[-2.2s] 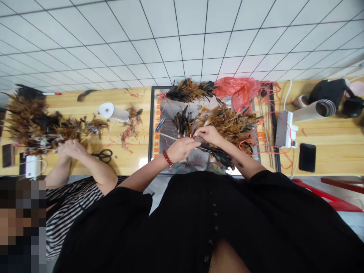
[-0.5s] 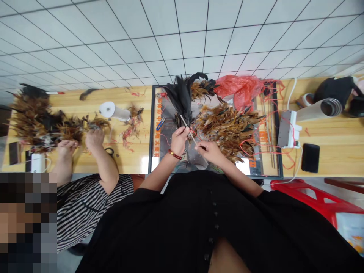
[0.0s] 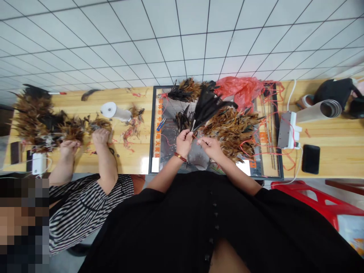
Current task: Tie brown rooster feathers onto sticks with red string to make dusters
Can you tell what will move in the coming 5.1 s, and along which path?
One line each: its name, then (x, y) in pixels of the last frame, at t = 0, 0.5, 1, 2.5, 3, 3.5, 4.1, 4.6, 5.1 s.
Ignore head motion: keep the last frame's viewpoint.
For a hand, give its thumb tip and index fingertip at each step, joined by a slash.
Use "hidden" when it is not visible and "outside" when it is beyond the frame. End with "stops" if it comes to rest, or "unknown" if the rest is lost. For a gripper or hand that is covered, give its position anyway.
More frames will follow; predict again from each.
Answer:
stick with black feathers (duster): (202, 111) (207, 122) (191, 119) (185, 119) (184, 120) (191, 122) (200, 134) (200, 126) (182, 118)
red string: (196, 136) (195, 137) (189, 140) (185, 142) (185, 142) (185, 138) (186, 135) (188, 137) (189, 139)
left hand: (193, 131)/(192, 134) (194, 139)/(194, 138) (187, 136)/(186, 139) (183, 135)/(184, 140) (185, 133)/(186, 140) (183, 135)/(185, 138) (185, 139)/(186, 139) (182, 137)/(181, 138) (180, 132)/(178, 139)
right hand: (197, 139)/(197, 145) (197, 131)/(201, 139) (192, 139)/(192, 143) (185, 135)/(188, 138) (185, 135)/(186, 137) (188, 138)/(188, 141) (186, 131)/(186, 132) unknown

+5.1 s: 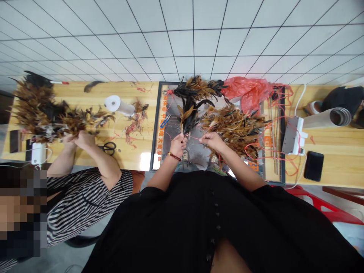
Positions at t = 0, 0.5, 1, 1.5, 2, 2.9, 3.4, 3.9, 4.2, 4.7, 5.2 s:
stick with black feathers (duster): (188, 117) (172, 116) (178, 117) (189, 115) (189, 113) (203, 143) (199, 124) (203, 115) (199, 115) (190, 117) (181, 117)
red string: (194, 138) (180, 139) (189, 139) (186, 141) (188, 138) (208, 142) (196, 141) (196, 134) (195, 137) (193, 135) (189, 138)
small bunch of black feathers: hidden (188, 122) (204, 118) (192, 117) (193, 115) hidden hidden hidden hidden hidden hidden
left hand: (185, 131)/(183, 138) (174, 134)/(173, 142) (178, 132)/(177, 139) (186, 134)/(186, 138) (185, 130)/(187, 136) (185, 145)/(188, 140) (185, 134)/(184, 135) (197, 130)/(194, 136) (198, 138)/(196, 140) (191, 132)/(191, 138) (188, 130)/(187, 133)
right hand: (199, 140)/(200, 142) (185, 135)/(188, 137) (194, 132)/(195, 135) (182, 132)/(188, 136) (187, 133)/(190, 129) (186, 137)/(186, 139) (204, 146)/(206, 149) (193, 128)/(197, 131) (190, 131)/(195, 132) (193, 135)/(195, 137) (188, 141)/(191, 142)

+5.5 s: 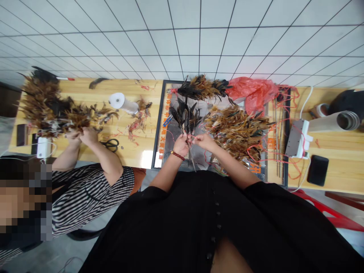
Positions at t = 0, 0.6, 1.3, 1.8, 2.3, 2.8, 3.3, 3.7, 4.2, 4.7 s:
stick with black feathers (duster): (183, 118) (163, 119) (193, 108) (192, 105) (217, 120) (210, 144) (198, 113) (188, 115) (184, 116) (190, 107)
red string: (192, 140) (179, 140) (196, 137) (195, 134) (197, 130) (216, 143) (201, 142) (196, 136) stops
small bunch of black feathers: hidden (192, 120) (197, 111) (196, 108) hidden hidden hidden hidden hidden hidden
left hand: (188, 130)/(187, 135) (173, 132)/(172, 136) (191, 125)/(192, 126) (193, 124)/(190, 127) (197, 131)/(193, 129) (194, 141)/(195, 139) (195, 131)/(194, 135) (194, 128)/(195, 132) (192, 127)/(193, 130) (197, 123)/(199, 126)
right hand: (192, 143)/(194, 146) (188, 134)/(192, 134) (189, 127)/(195, 130) (193, 124)/(196, 123) (198, 126)/(196, 128) (194, 133)/(197, 133) (207, 152)/(208, 156) (196, 144)/(198, 142) (203, 137)/(202, 141) (196, 144)/(198, 142)

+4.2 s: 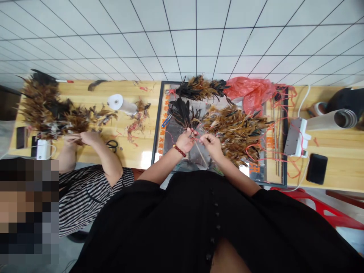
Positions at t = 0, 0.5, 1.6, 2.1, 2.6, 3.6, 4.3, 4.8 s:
stick with black feathers (duster): (183, 116) (188, 108) (192, 107) (195, 107) (207, 114) (214, 125) (193, 112) (200, 112)
red string: (196, 136) (197, 135) (202, 131) (204, 132) (202, 130) (200, 141) (203, 132) (203, 135)
left hand: (191, 127)/(192, 130) (195, 123)/(197, 126) (198, 125)/(199, 128) (201, 126)/(200, 131) (196, 132)/(193, 130) (198, 139)/(196, 139) (199, 130)/(196, 132) (203, 132)/(199, 134)
right hand: (202, 137)/(201, 141) (195, 144)/(197, 142) (209, 134)/(208, 138) (209, 131)/(207, 136) (206, 134)/(206, 139) (205, 140)/(208, 143) (207, 138)/(205, 142) (205, 135)/(204, 139)

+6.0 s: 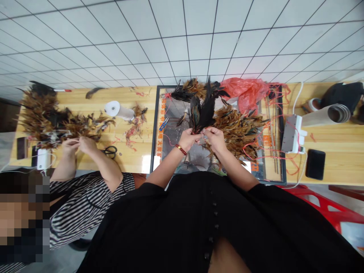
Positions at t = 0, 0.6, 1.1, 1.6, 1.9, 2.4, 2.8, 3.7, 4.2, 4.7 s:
stick with black feathers (duster): (203, 112) (190, 114) (216, 125) (192, 115) (196, 113) (194, 115) (197, 113) (203, 112) (202, 111) (192, 110)
red string: (202, 133) (200, 133) (205, 141) (207, 135) (206, 133) stops
left hand: (207, 135)/(201, 133) (201, 135)/(196, 137) (215, 141)/(208, 139) (210, 132)/(205, 133) (209, 130)/(205, 133) (205, 131)/(201, 135) (209, 135)/(202, 135) (209, 137)/(202, 136) (207, 135)/(202, 135) (209, 127)/(204, 128)
right hand: (202, 128)/(204, 133) (203, 136)/(201, 138) (209, 136)/(208, 141) (212, 134)/(210, 136) (211, 134)/(210, 136) (208, 135)/(207, 130) (205, 131)/(203, 134) (203, 135)/(210, 138) (205, 132)/(208, 136) (205, 133)/(207, 135)

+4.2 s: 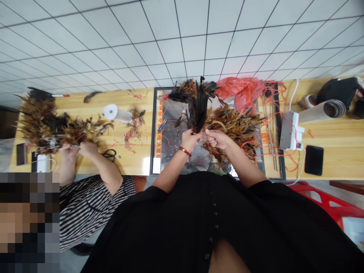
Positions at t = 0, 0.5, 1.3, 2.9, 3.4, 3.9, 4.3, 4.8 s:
stick with black feathers (duster): (198, 111) (189, 111) (190, 112) (197, 118) (198, 123) (195, 116) (201, 113) (188, 116)
red string: (203, 133) (201, 133) (205, 130) (198, 139) (199, 137) (198, 131) (200, 131) (192, 139)
left hand: (205, 134)/(200, 135) (206, 127)/(201, 128) (205, 128)/(198, 132) (200, 125)/(199, 132) (199, 129)/(197, 133) (195, 132)/(194, 128) (200, 128)/(199, 126) (189, 134)/(188, 134)
right hand: (202, 132)/(206, 136) (202, 133)/(205, 135) (210, 125)/(210, 124) (198, 138)/(199, 138) (200, 132)/(201, 134) (201, 128)/(202, 131) (201, 130)/(201, 131) (196, 140)/(195, 143)

